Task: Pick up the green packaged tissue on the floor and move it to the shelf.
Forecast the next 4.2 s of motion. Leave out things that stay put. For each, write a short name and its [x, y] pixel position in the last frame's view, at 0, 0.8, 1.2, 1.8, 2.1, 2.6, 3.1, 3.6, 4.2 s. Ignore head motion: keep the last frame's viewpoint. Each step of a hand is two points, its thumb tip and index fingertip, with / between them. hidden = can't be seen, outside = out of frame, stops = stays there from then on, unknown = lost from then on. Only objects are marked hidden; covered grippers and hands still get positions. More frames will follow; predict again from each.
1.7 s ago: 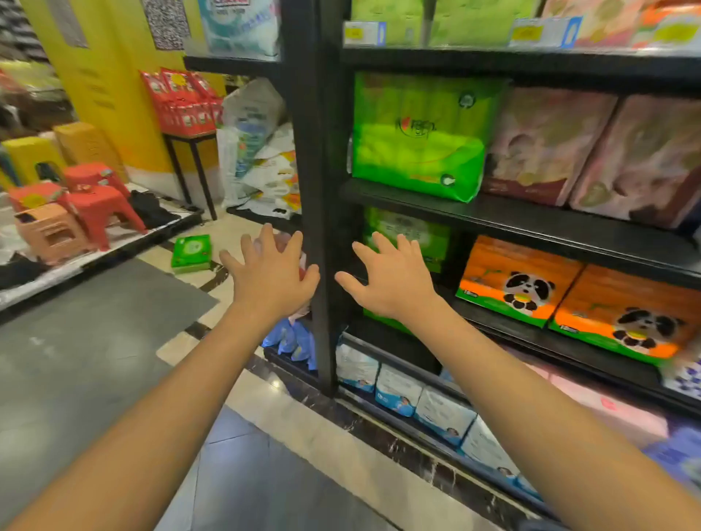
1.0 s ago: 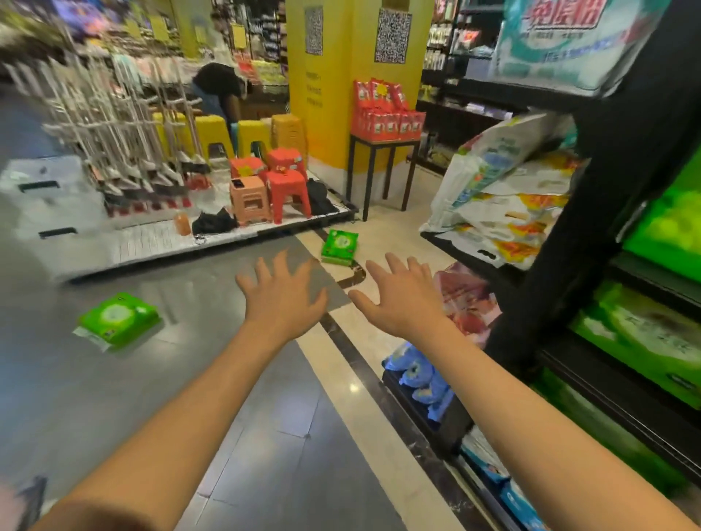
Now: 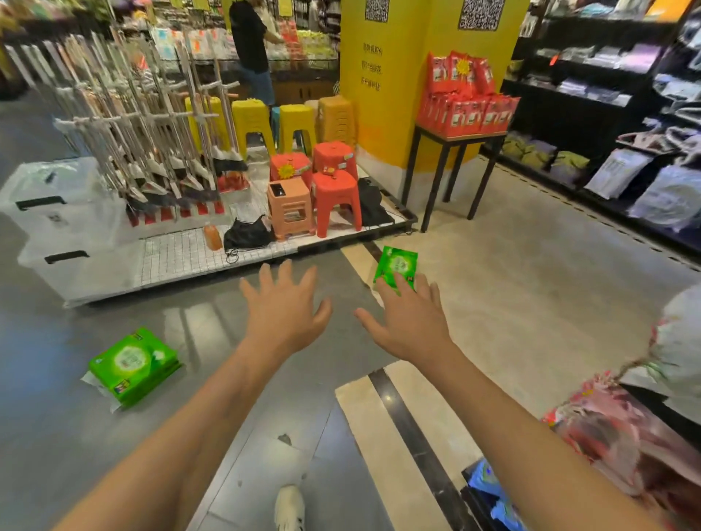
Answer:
green tissue 12-pack: [396, 266] [396, 266] [396, 266] [396, 266] [396, 266] [394, 267] [397, 257] [408, 198] [428, 154]
left hand: [328, 297]/[312, 266] [370, 184]/[365, 172] [389, 166]/[383, 161] [402, 176]/[396, 181] [403, 207]/[396, 210] [385, 259]/[373, 261] [389, 248]/[381, 252] [399, 190]/[391, 190] [416, 142]/[405, 152]
right hand: [358, 308]/[378, 279] [376, 188]/[391, 182] [396, 167]/[407, 164] [413, 176]/[419, 183] [414, 209]/[420, 217] [405, 264]/[415, 273] [407, 253]/[412, 259] [424, 191]/[432, 201] [442, 152]/[441, 171]

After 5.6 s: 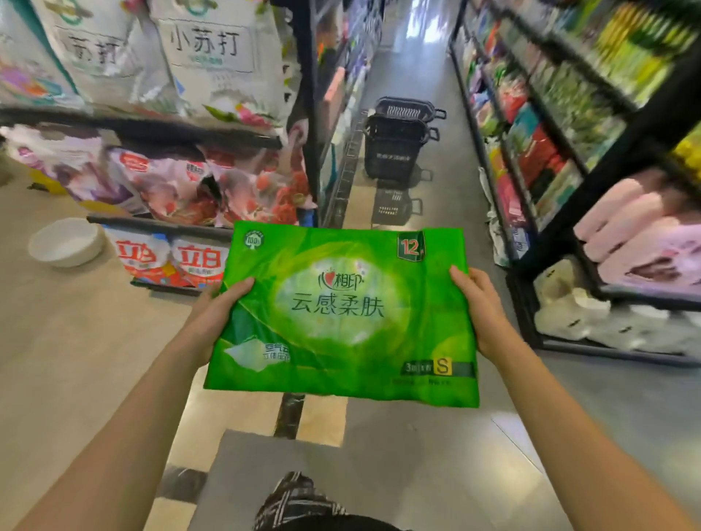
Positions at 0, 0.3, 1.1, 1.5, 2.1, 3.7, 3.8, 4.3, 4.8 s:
green tissue 12-pack: [345, 312] [420, 258] [471, 164] [460, 122] [427, 92] [313, 127] [310, 128] [305, 135] [304, 135]
left hand: [254, 282]/[246, 281] [352, 218]/[329, 235] [428, 143]/[405, 152] [429, 106]/[401, 126] [399, 91]/[382, 106] [306, 142]/[307, 137] [303, 145]/[303, 139] [303, 147]/[286, 158] [308, 144]/[289, 152]
right hand: [448, 267]/[452, 276] [494, 251]/[507, 242] [519, 150]/[523, 153] [488, 105]/[489, 106] [442, 69]/[441, 70] [317, 110]/[315, 104] [313, 109]/[311, 105] [315, 119]/[309, 107] [314, 125]/[306, 118]

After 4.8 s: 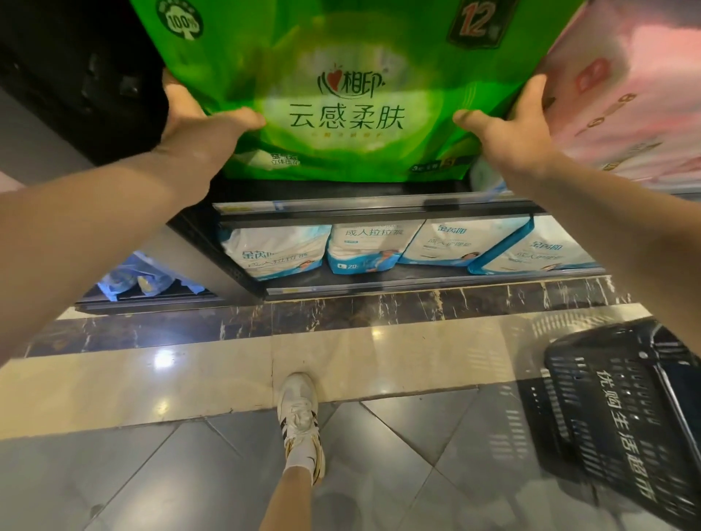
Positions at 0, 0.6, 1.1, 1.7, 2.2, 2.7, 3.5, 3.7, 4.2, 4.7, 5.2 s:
left hand: [267, 116]/[202, 72] [248, 141]/[178, 86] [241, 140]/[169, 59] [138, 197]/[106, 152] unknown
right hand: [446, 107]/[517, 81] [449, 139]/[537, 78] [457, 117]/[500, 89] outside/[687, 93] unknown

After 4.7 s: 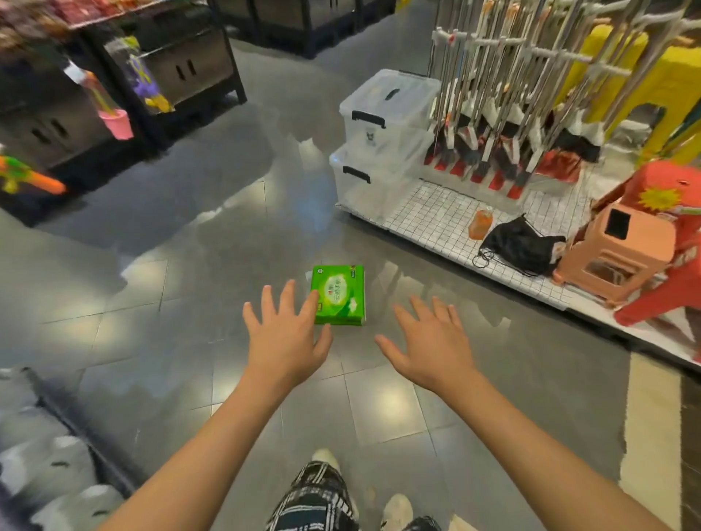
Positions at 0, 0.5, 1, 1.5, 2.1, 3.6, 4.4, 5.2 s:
green tissue 6+2 pack: [337, 293] [337, 293] [337, 293] [337, 293] [337, 293] [317, 259] [331, 190] [303, 369]
left hand: [327, 326]/[312, 295] [324, 217]/[311, 202] [350, 168]/[331, 162] [326, 163]/[303, 168] [327, 174]/[307, 188] [311, 263]/[307, 276] [334, 187]/[334, 211] [354, 400]/[378, 440]
right hand: [378, 336]/[395, 309] [360, 212]/[375, 204] [379, 157]/[380, 155] [354, 150]/[352, 147] [340, 157]/[328, 156] [318, 230]/[317, 227] [324, 135]/[316, 140] [250, 309]/[222, 316]

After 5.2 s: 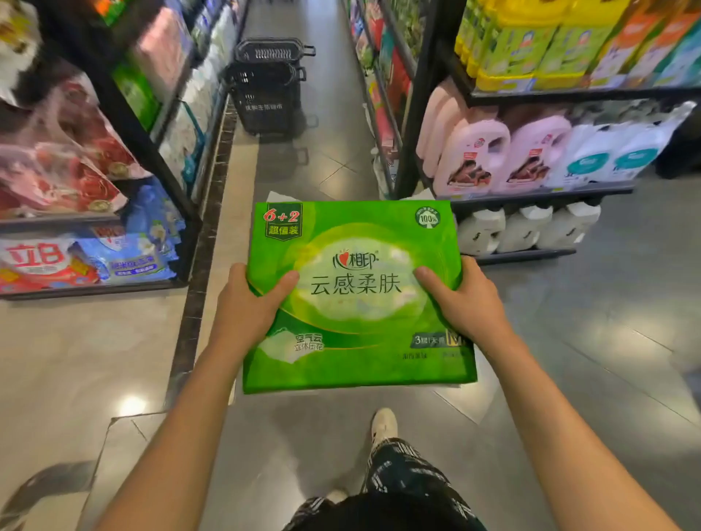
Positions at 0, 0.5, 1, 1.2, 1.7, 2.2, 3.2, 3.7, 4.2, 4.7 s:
green tissue 6+2 pack: [357, 293] [322, 196] [277, 119] [273, 102] [269, 59] [246, 32] [173, 19] [112, 22] [90, 16] [69, 17]
left hand: [293, 272]/[266, 271] [270, 170]/[243, 179] [231, 85]/[211, 104] [229, 67]/[210, 84] [235, 23]/[216, 41] [214, 8]/[198, 18] outside/[139, 5] outside/[83, 11] outside/[61, 1] [68, 7]/[36, 7]
right hand: [420, 268]/[441, 264] [367, 154]/[385, 156] [310, 78]/[325, 86] [302, 60]/[316, 70] [295, 23]/[304, 26] outside outside outside outside outside

